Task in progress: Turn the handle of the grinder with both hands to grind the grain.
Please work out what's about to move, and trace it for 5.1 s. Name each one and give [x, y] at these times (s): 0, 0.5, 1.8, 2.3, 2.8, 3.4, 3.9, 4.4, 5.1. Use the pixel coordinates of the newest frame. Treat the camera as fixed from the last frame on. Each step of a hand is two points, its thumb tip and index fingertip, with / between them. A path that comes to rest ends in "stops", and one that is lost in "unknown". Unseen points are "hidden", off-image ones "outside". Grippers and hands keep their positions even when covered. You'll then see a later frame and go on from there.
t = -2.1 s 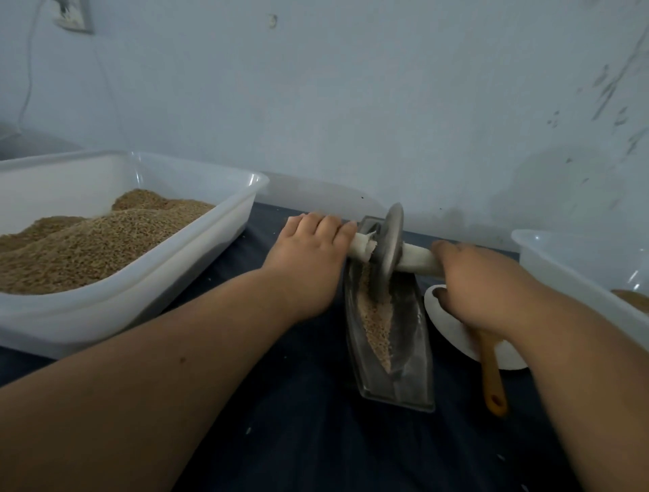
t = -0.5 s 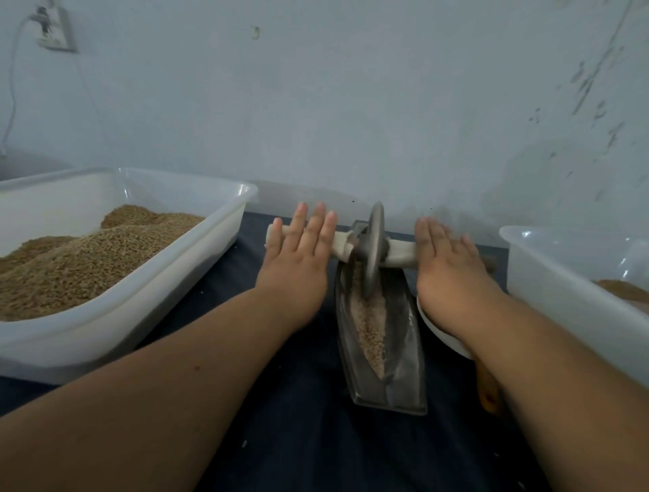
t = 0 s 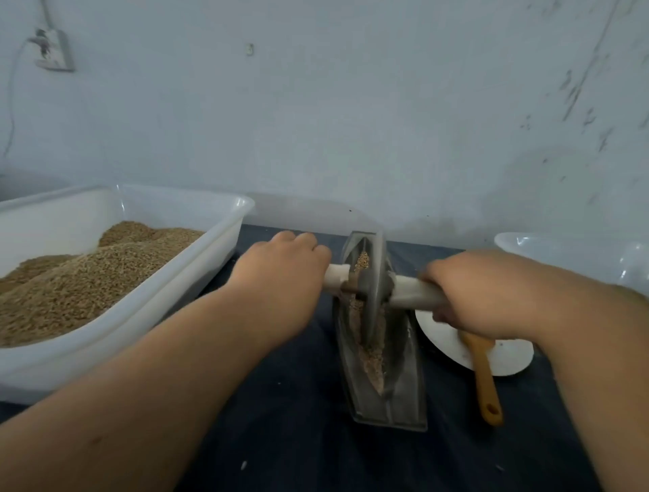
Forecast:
metal grinding wheel with white handle: [375, 286] [369, 262] [372, 261] [387, 301] [372, 270] [375, 287] [376, 292] [370, 271] [374, 306]
left hand: [312, 278]/[330, 256] [303, 265]/[326, 221] [314, 276]/[329, 221] [318, 292]/[335, 272] [325, 285]/[329, 241] [300, 283]/[326, 268] [320, 297]/[326, 273] [330, 286]/[327, 222] [316, 306]/[317, 296]
right hand: [426, 310]/[430, 295] [435, 274]/[417, 233] [414, 282]/[408, 247] [446, 331]/[442, 320] [412, 296]/[421, 278] [429, 306]/[430, 298] [425, 324]/[434, 301] [440, 283]/[419, 259] [431, 317]/[442, 312]

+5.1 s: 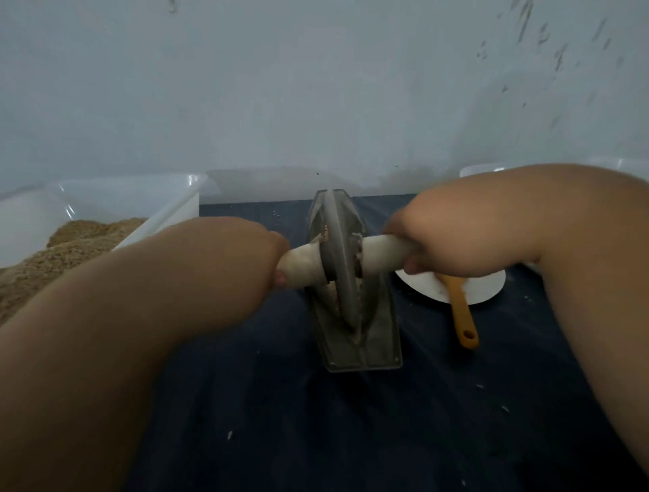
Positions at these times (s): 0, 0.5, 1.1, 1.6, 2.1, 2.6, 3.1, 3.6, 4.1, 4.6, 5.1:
metal grinding wheel with white handle: [343, 259] [342, 232] [337, 245] [340, 253] [336, 224] [350, 261] [337, 233] [333, 260] [340, 239] [345, 244] [344, 248]
left hand: [283, 270]/[285, 260] [287, 253]/[300, 192] [292, 240]/[315, 194] [303, 236]/[316, 220] [281, 289]/[295, 226] [289, 254]/[309, 227] [300, 289]/[301, 231] [297, 264]/[311, 224] [297, 248]/[316, 205] [298, 243]/[315, 210] [298, 257]/[311, 226]
right hand: [401, 259]/[412, 253] [392, 251]/[370, 206] [392, 237]/[375, 223] [412, 253]/[395, 240] [393, 223]/[365, 181] [408, 277]/[382, 252] [386, 235]/[359, 199] [390, 267]/[372, 242] [386, 247]/[362, 213] [385, 246]/[369, 214] [388, 265]/[386, 252]

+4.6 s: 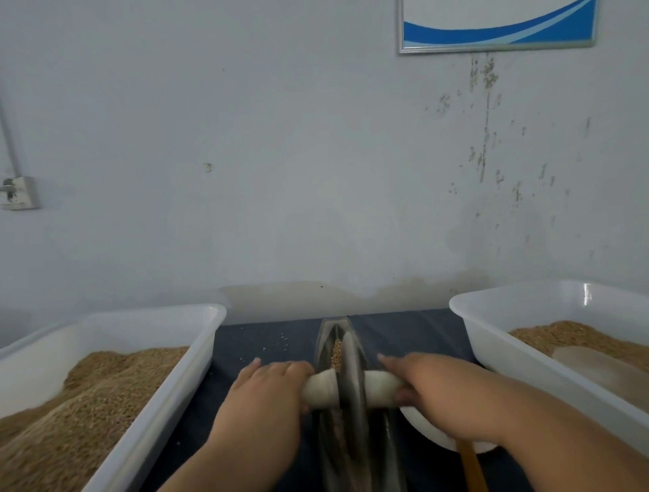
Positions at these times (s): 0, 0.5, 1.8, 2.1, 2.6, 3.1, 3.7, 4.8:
metal grinding wheel with white handle: [352, 389] [352, 398] [358, 386] [340, 366] [371, 412] [343, 368] [358, 386] [344, 363]
left hand: [309, 391]/[324, 357] [309, 409]/[321, 375] [309, 393]/[316, 348] [300, 381]/[299, 338] [317, 423]/[311, 385] [295, 385]/[295, 343] [300, 389]/[308, 350] [292, 372]/[294, 331]
right hand: [389, 390]/[372, 353] [394, 416]/[391, 402] [394, 395]/[376, 376] [377, 371]/[371, 341] [415, 439]/[407, 429] [393, 374]/[379, 341] [400, 395]/[385, 371] [385, 373]/[377, 327]

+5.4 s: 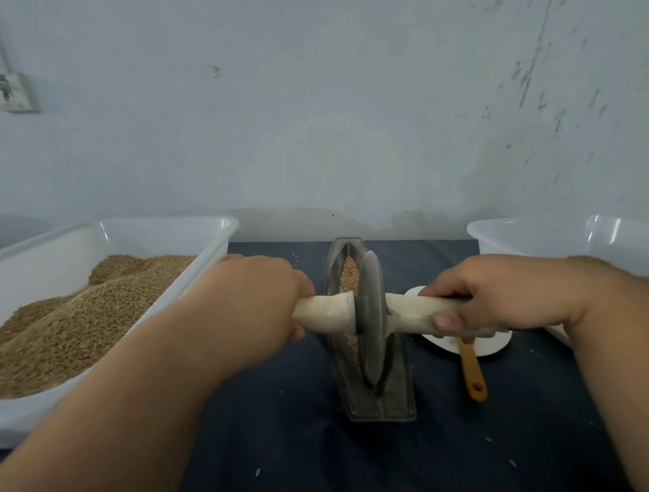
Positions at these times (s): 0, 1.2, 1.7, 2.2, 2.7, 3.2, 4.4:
metal grinding wheel with white handle: [372, 314] [366, 286] [361, 301] [359, 280] [365, 302] [354, 276] [359, 283]
left hand: [309, 315]/[311, 297] [313, 290]/[320, 257] [309, 318]/[309, 298] [309, 287]/[315, 251] [310, 314]/[311, 298] [305, 288]/[311, 276] [319, 295]/[320, 266]
right hand: [426, 320]/[427, 323] [415, 298]/[405, 288] [423, 315]/[412, 296] [410, 283]/[404, 283] [426, 305]/[415, 296] [405, 274]/[400, 264] [406, 299]/[407, 274]

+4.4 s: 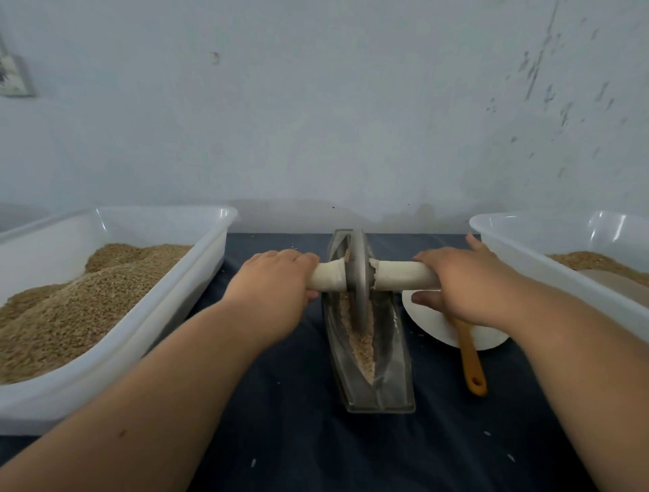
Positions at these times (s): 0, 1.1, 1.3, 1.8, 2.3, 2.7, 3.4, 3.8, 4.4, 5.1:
metal grinding wheel with white handle: [359, 275] [363, 296] [365, 299] [356, 270] [373, 297] [356, 268] [361, 281] [358, 270] [356, 278] [359, 297]
left hand: [318, 286]/[320, 257] [314, 304]/[316, 286] [311, 302]/[316, 289] [311, 279]/[320, 248] [316, 299]/[325, 281] [312, 272]/[320, 236] [312, 284]/[322, 262] [312, 278]/[327, 239] [300, 282]/[307, 262] [294, 302]/[310, 286]
right hand: [406, 292]/[408, 267] [423, 306]/[428, 290] [432, 311]/[435, 302] [408, 277]/[406, 255] [438, 316]/[440, 307] [406, 279]/[407, 239] [421, 296]/[413, 283] [412, 281]/[408, 248] [423, 275]/[402, 251] [441, 312]/[422, 283]

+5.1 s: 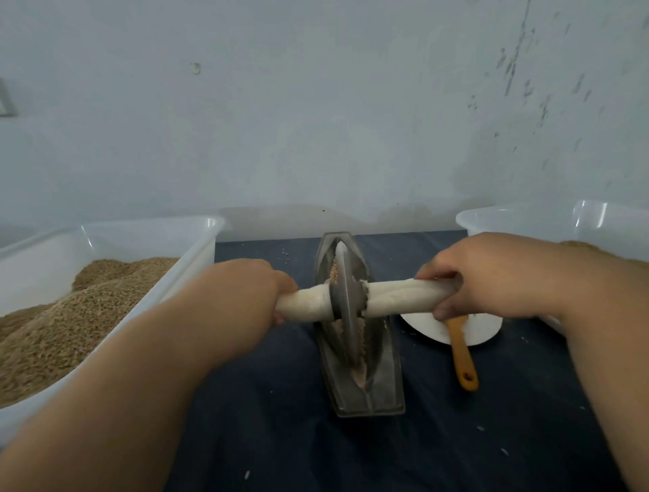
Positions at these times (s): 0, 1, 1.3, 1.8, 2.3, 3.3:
metal grinding wheel with white handle: [348, 300] [351, 300] [347, 288] [350, 293] [346, 273] [346, 275]
left hand: [283, 309]/[299, 292] [300, 313]/[293, 299] [306, 296]/[306, 273] [312, 298]/[309, 277] [306, 281]/[300, 258] [308, 282]/[302, 261]
right hand: [429, 310]/[409, 282] [428, 321]/[436, 305] [415, 294]/[407, 283] [398, 314]/[409, 292] [399, 273]/[400, 264] [402, 277]/[399, 266]

